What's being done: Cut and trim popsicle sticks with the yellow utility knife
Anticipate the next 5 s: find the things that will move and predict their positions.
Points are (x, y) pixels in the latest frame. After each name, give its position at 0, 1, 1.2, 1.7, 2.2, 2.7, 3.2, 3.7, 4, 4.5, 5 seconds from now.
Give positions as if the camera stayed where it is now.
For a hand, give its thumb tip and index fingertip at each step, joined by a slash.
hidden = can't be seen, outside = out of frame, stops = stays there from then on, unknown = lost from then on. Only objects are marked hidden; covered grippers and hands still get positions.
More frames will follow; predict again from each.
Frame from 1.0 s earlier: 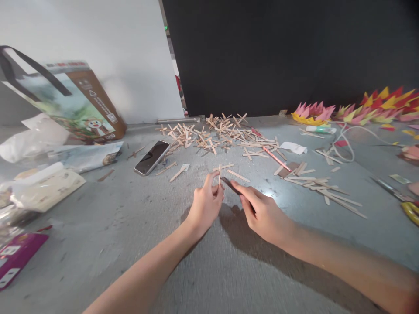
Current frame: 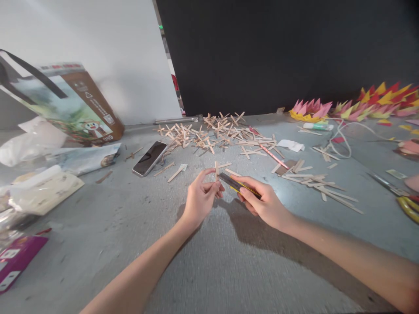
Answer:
yellow and black utility knife: (238, 187) (239, 193) (239, 193) (238, 187) (241, 188) (239, 190) (238, 194) (238, 192) (237, 193) (235, 195) (232, 198)
wooden popsicle stick: (216, 174) (219, 178) (219, 177) (218, 174) (216, 173) (215, 176) (217, 178) (217, 177) (215, 179) (211, 182) (219, 183)
left hand: (221, 182)/(217, 173) (219, 187)/(222, 173) (219, 187)/(220, 173) (222, 182)/(218, 171) (221, 181)/(215, 174) (224, 182)/(216, 176) (220, 185)/(221, 174) (221, 182)/(220, 173) (219, 183)/(220, 175) (216, 189)/(219, 179) (221, 195)/(223, 179)
right hand: (241, 189)/(231, 179) (241, 199)/(230, 182) (241, 198)/(230, 183) (242, 188)/(233, 178) (242, 192)/(233, 179) (240, 195)/(230, 181) (241, 199)/(230, 183) (241, 197)/(230, 183) (239, 198)/(228, 185) (237, 199)/(226, 187) (236, 200)/(223, 190)

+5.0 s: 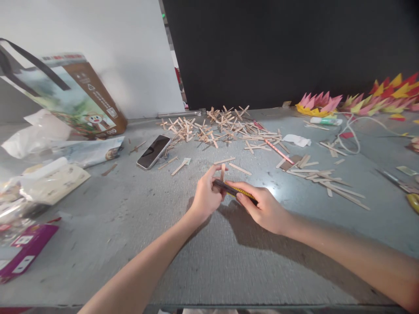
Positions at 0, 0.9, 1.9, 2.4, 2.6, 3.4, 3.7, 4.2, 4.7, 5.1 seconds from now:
yellow and black utility knife: (236, 191) (257, 174) (242, 183) (242, 184) (241, 184) (243, 185) (244, 181) (243, 180) (246, 180) (251, 176)
left hand: (224, 189)/(227, 173) (226, 180)/(227, 181) (223, 174)/(218, 169) (226, 176)/(221, 169) (224, 178)/(221, 170) (224, 179)/(225, 170) (229, 177)/(226, 170) (228, 178)/(225, 171) (230, 178)/(227, 168) (228, 177)/(225, 171)
right hand: (240, 193)/(227, 184) (248, 180)/(246, 170) (242, 188)/(232, 174) (241, 189)/(231, 173) (242, 189)/(232, 173) (242, 187)/(232, 174) (243, 184)/(232, 173) (244, 184)/(233, 172) (244, 183)/(234, 171) (245, 181)/(239, 176)

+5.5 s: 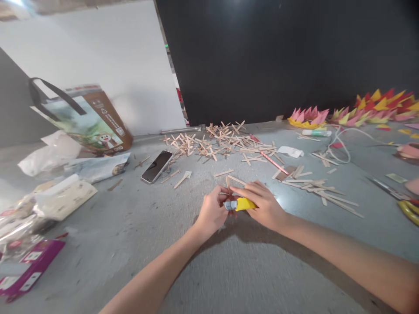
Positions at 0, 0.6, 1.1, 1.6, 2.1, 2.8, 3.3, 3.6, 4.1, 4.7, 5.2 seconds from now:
yellow and black utility knife: (242, 204) (241, 206) (239, 204) (248, 189) (251, 188) (251, 186) (248, 189) (243, 195) (243, 196) (246, 192) (243, 191)
wooden popsicle stick: (228, 188) (231, 190) (233, 191) (216, 180) (217, 178) (237, 201) (225, 182) (224, 183) (224, 184) (220, 188) (223, 197)
left hand: (234, 206)/(232, 197) (235, 214)/(233, 199) (239, 204)/(233, 196) (223, 184)/(216, 189) (224, 185)/(217, 179) (241, 206)/(242, 201) (231, 190)/(228, 186) (231, 190)/(225, 183) (229, 192)/(225, 184) (221, 195)/(222, 195) (223, 201)/(229, 194)
right hand: (243, 199)/(230, 190) (240, 200)/(234, 200) (240, 200)/(236, 200) (240, 191)/(246, 194) (241, 190)/(245, 187) (241, 189)/(244, 195) (243, 191)/(246, 200) (238, 198)/(231, 191) (239, 199)/(230, 190) (240, 193)/(235, 188) (242, 193)/(236, 191)

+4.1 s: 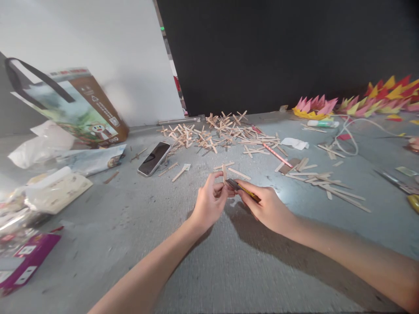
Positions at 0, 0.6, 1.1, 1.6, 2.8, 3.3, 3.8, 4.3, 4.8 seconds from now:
yellow and black utility knife: (245, 190) (248, 186) (245, 185) (245, 184) (245, 180) (258, 194) (255, 203) stops
wooden popsicle stick: (225, 177) (220, 181) (223, 190) (225, 192) (225, 191) (230, 189) (233, 194) (229, 182) (228, 182)
left hand: (230, 186)/(226, 178) (222, 188)/(222, 188) (224, 195)/(229, 187) (225, 194)/(225, 197) (224, 193)/(223, 197) (223, 194)/(223, 194) (221, 194)/(223, 197) (232, 187)/(233, 192) (234, 189)/(233, 182)
right hand: (240, 193)/(231, 184) (242, 187)/(236, 182) (244, 187)/(237, 184) (245, 184)/(239, 188) (245, 179)/(235, 183) (248, 187)/(257, 198) (244, 196)/(251, 208) stops

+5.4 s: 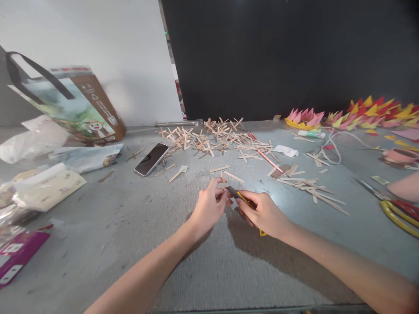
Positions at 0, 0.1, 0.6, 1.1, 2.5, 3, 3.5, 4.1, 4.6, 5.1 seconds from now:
yellow and black utility knife: (245, 206) (245, 206) (247, 204) (247, 208) (257, 191) (248, 197) (257, 191) (255, 186) (249, 194) (248, 195)
wooden popsicle stick: (223, 185) (223, 185) (226, 185) (226, 186) (231, 190) (233, 191) (228, 185) (239, 188) (227, 177) (231, 177)
left hand: (229, 193)/(229, 185) (229, 194)/(229, 186) (229, 195)/(231, 187) (229, 195)/(228, 175) (236, 200)/(230, 177) (236, 205)/(235, 181) (229, 205)/(228, 173) (236, 192)/(237, 205) (226, 185)/(229, 194) (225, 188)/(229, 194)
right hand: (238, 200)/(243, 212) (238, 200)/(242, 212) (239, 201)/(237, 210) (237, 199)/(241, 211) (238, 195)/(242, 192) (237, 195)/(235, 195) (241, 190)/(243, 193) (245, 187)/(246, 187) (243, 194)/(241, 199) (243, 193)/(236, 193)

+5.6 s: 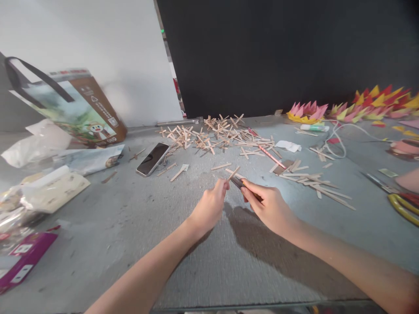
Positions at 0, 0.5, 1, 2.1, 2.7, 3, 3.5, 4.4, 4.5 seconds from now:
yellow and black utility knife: (249, 193) (249, 200) (247, 200) (252, 190) (255, 189) (252, 195) (251, 197) (255, 205) (256, 202)
left hand: (223, 192)/(228, 193) (221, 197)/(229, 194) (226, 187)/(228, 193) (230, 186)/(231, 197) (229, 185)/(230, 195) (228, 187)/(230, 195) (227, 189)/(231, 195) (227, 185)/(230, 194) (226, 184)/(228, 194)
right hand: (243, 191)/(237, 184) (241, 191)/(235, 188) (239, 189)/(237, 197) (247, 191)/(236, 185) (249, 189)/(239, 182) (244, 190)/(241, 195) (242, 192)/(239, 197) (241, 189)/(241, 199) (243, 187)/(240, 195)

